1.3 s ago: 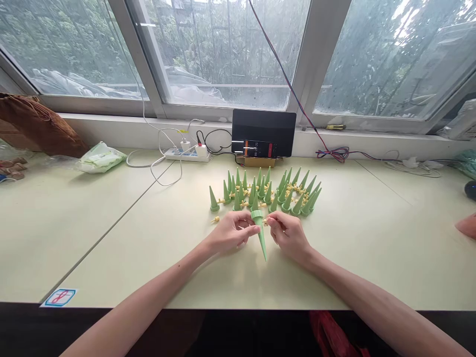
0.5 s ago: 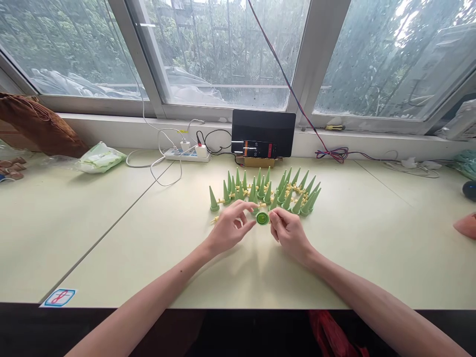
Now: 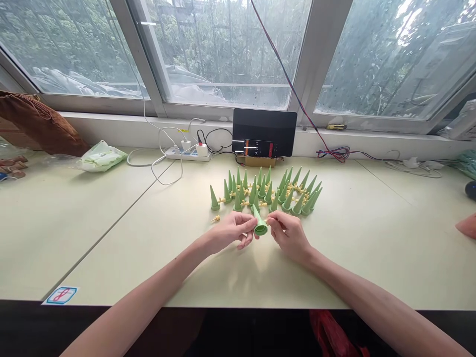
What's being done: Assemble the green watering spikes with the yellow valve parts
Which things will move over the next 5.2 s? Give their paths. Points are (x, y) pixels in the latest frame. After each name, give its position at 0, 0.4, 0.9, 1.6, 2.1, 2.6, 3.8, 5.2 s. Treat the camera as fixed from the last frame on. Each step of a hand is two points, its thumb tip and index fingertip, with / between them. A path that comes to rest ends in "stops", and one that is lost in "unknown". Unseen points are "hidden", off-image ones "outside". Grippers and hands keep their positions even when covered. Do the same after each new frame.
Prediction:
left hand: (260, 220)/(256, 238) (264, 230)/(256, 235) (260, 233)/(260, 230) (256, 214)/(255, 223) (263, 225)/(253, 238) (264, 229)/(259, 217) (262, 228)/(256, 240) (264, 225)/(259, 239)

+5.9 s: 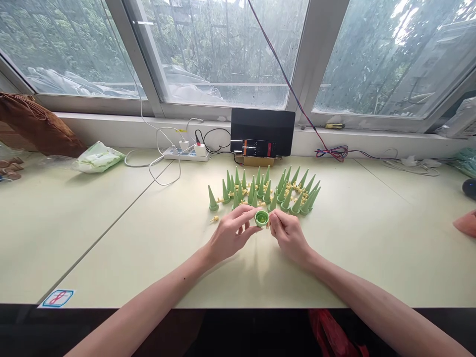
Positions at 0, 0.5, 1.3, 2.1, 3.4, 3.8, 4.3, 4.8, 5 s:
left hand: (258, 228)/(264, 214) (256, 214)/(257, 220) (263, 232)/(258, 230) (260, 217)/(258, 226) (256, 217)/(259, 216) (263, 223)/(260, 237) (259, 232)/(265, 223) (257, 215)/(257, 215) (260, 216)/(257, 234)

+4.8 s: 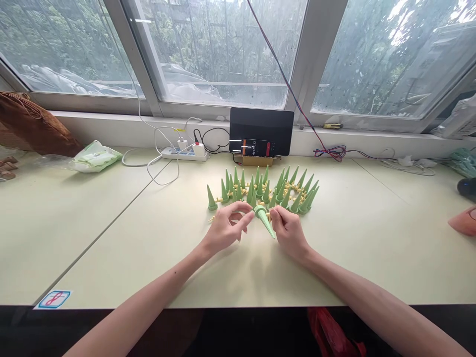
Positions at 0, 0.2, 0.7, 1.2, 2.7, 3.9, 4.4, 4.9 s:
green watering spike: (263, 218) (260, 226) (260, 228) (257, 224) (249, 217) (247, 219) (247, 219) hidden
yellow valve part: (269, 215) (265, 220) (265, 221) (263, 220) (256, 218) (254, 217) (254, 217) hidden
yellow valve part: (213, 218) (213, 218) (213, 218) (213, 218) (213, 218) (217, 214) (237, 206) (256, 225)
left hand: (256, 215)/(256, 214) (259, 215)/(256, 234) (264, 226)/(257, 231) (262, 224)/(260, 224) (252, 221)/(242, 229) (213, 217)/(211, 223) (236, 210)/(236, 211) (255, 227)/(257, 226)
right hand: (271, 211)/(275, 226) (269, 214)/(272, 229) (267, 214)/(273, 230) (265, 213)/(269, 229) (263, 210)/(267, 230) (268, 211)/(279, 226) (266, 214)/(276, 229) (260, 223)/(257, 225)

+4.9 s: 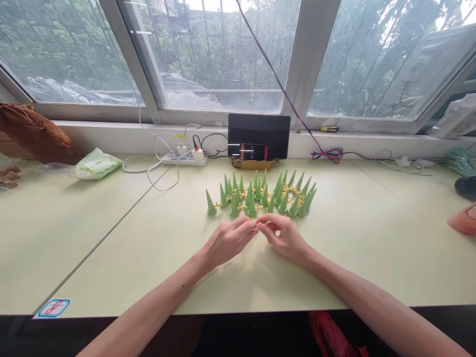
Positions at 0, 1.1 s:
yellow valve part: (255, 229) (263, 209)
left hand: (255, 231)/(257, 230) (252, 225)/(244, 229)
right hand: (259, 226)/(256, 229) (266, 215)/(267, 217)

